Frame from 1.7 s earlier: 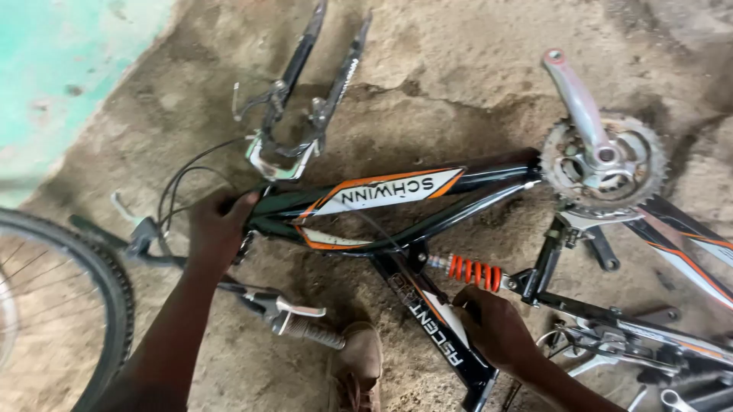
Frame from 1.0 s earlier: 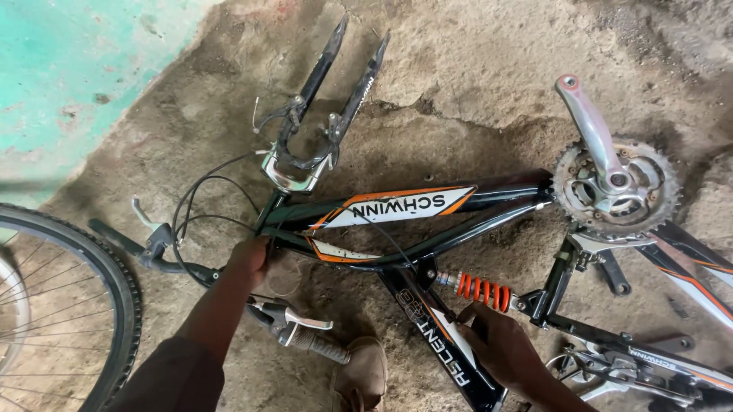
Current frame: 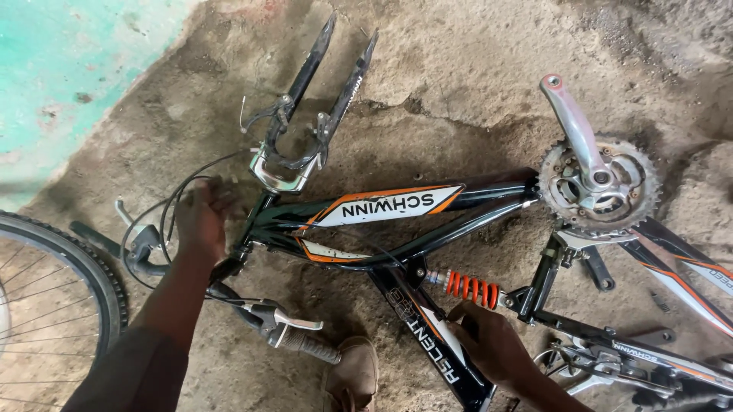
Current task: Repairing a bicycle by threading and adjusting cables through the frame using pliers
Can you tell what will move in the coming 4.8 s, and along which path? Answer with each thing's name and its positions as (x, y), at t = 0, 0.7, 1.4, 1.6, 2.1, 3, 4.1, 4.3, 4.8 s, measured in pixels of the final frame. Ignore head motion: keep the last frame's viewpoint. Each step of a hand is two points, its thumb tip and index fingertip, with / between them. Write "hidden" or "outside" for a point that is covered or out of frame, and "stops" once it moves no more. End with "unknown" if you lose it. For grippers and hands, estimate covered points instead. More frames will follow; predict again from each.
thin steel inner cable: (426, 292) (420, 301) (420, 294) (419, 295) (427, 300) (425, 295) outside hidden hidden
black cable housing: (355, 233) (377, 267) (390, 269) (390, 271) (398, 274) (397, 270) (553, 355) outside hidden
left hand: (201, 182)/(217, 180) (367, 266)/(367, 260) (383, 271)/(368, 264) (383, 267)/(371, 259) (397, 275)/(389, 265) (392, 272)/(383, 262) (433, 310)/(473, 246) unknown
right hand: (450, 326)/(453, 330) (458, 336)/(460, 344) (450, 325)/(460, 338) (446, 322)/(455, 338) (457, 331)/(456, 334) (455, 323)/(457, 337) outside unknown

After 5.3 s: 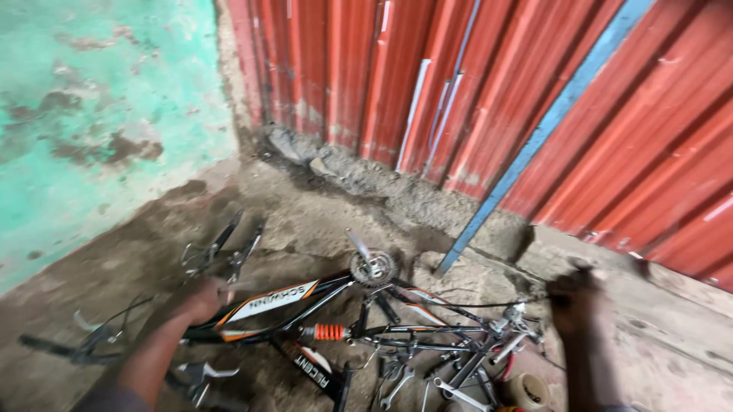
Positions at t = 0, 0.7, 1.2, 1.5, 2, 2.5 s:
thin steel inner cable: (458, 303) (351, 242) (399, 244) (398, 256) (363, 293) (361, 292)
left hand: (229, 298)/(222, 302) (352, 268)/(357, 274) (342, 286)/(340, 294) (344, 290)/(347, 286) (341, 298)/(342, 296) (346, 304)/(335, 319)
right hand: (589, 266)/(580, 264) (338, 317)/(336, 302) (349, 277)/(346, 273) (355, 276)/(358, 289) (362, 297)/(370, 277) (360, 300)/(373, 327)

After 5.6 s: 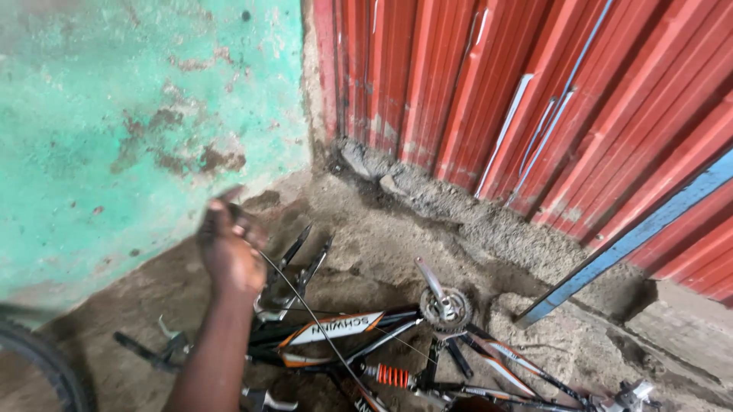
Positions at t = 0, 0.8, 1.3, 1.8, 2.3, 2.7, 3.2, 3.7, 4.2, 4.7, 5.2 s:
thin steel inner cable: (321, 320) (369, 321) (392, 326) (415, 311) (444, 293) (444, 295) (460, 288) (465, 295) (464, 295) (460, 295) (451, 300)
black cable housing: (292, 286) (344, 300) (226, 300) hidden hidden hidden hidden hidden hidden hidden hidden
left hand: (214, 199)/(237, 192) (245, 216)/(263, 215) (108, 280)/(116, 268) (341, 255)/(349, 256) (406, 301)/(404, 304) (408, 305)/(409, 304) (415, 292)/(420, 296) (434, 296)/(441, 298) (446, 289)/(447, 293) (447, 295)/(446, 302) (439, 298)/(437, 300)
right hand: outside/(442, 390) (403, 357)/(409, 371) (455, 344)/(454, 356) unknown

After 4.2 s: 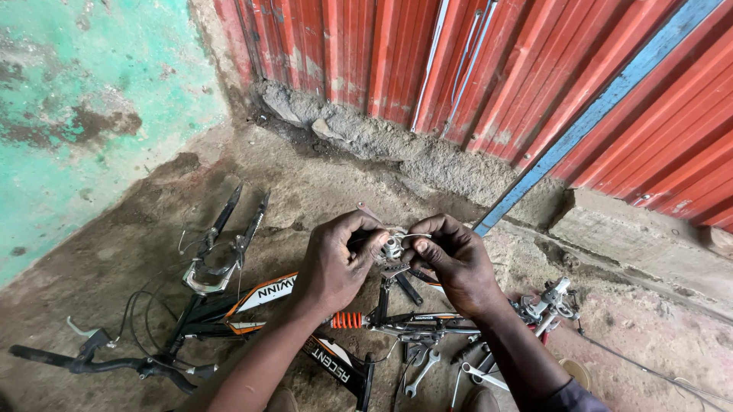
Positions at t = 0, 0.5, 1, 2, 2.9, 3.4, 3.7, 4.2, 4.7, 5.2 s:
thin steel inner cable: (401, 236) (397, 237) (390, 243) (396, 244) (417, 262) (423, 263) (427, 266) (424, 267) (428, 263) (420, 264)
left hand: (381, 233)/(383, 237) (384, 239)/(383, 247) (380, 244)/(378, 245) (383, 244)/(385, 248) (400, 265)/(399, 264) (410, 262)/(415, 268) (410, 266)/(413, 273) (410, 265)/(412, 274) (413, 265)/(416, 269) (407, 266)/(406, 268)
right hand: (419, 241)/(415, 234) (406, 246)/(409, 249) (397, 253)/(398, 252) (403, 253)/(405, 251) (433, 260)/(423, 261) (422, 277)/(427, 266) (436, 271)/(435, 275) (437, 274)/(432, 275) (441, 262)/(439, 268) (430, 268)/(431, 272)

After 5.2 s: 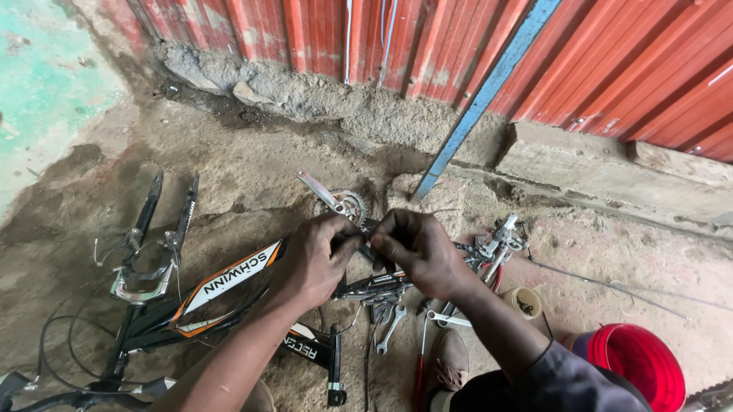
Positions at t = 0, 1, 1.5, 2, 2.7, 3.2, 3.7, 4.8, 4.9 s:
red-handled pliers: (490, 271) (490, 271) (483, 283) (529, 250) (345, 233) (294, 246) (293, 240) (300, 237) (295, 243)
thin steel inner cable: (366, 237) (454, 252) (417, 239) (375, 225) (240, 266) (269, 230) (261, 225) stops
left hand: (353, 241)/(353, 243) (444, 263)/(449, 264) unknown
right hand: (376, 242)/(378, 245) (500, 293)/(499, 291) (485, 280)/(491, 289) (509, 256)/(507, 259) (380, 300)/(353, 280) (304, 302)/(289, 281) (297, 288)/(283, 274) stops

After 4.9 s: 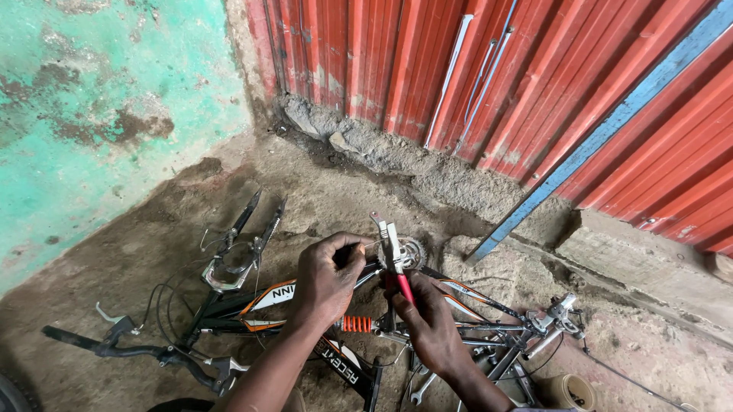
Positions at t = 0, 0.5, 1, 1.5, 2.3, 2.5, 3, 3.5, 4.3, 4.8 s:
red-handled pliers: (395, 262) (388, 267) (389, 268) (391, 270) (385, 278) (385, 275) (391, 282) (404, 286) (401, 275) (399, 276)
thin steel inner cable: (376, 243) (373, 249) (374, 251) (374, 251) (373, 258) (373, 257) hidden hidden (393, 258) (385, 277)
left hand: (363, 257)/(368, 248) (368, 258)/(365, 253) (369, 258)/(366, 255) (366, 257)/(365, 253) (389, 261)/(366, 272) (386, 256)/(361, 271) (396, 267)/(374, 269) (417, 277)/(392, 275) (401, 270)/(382, 246) (384, 250)/(388, 232)
right hand: (396, 297)/(386, 285) (389, 303)/(386, 301) (387, 299)/(386, 306) (388, 293)/(382, 308) (387, 300)/(395, 304) (391, 298)/(401, 281) (383, 308)/(390, 312) (389, 319)/(392, 324) (393, 301)/(398, 312) (387, 311)/(396, 319)

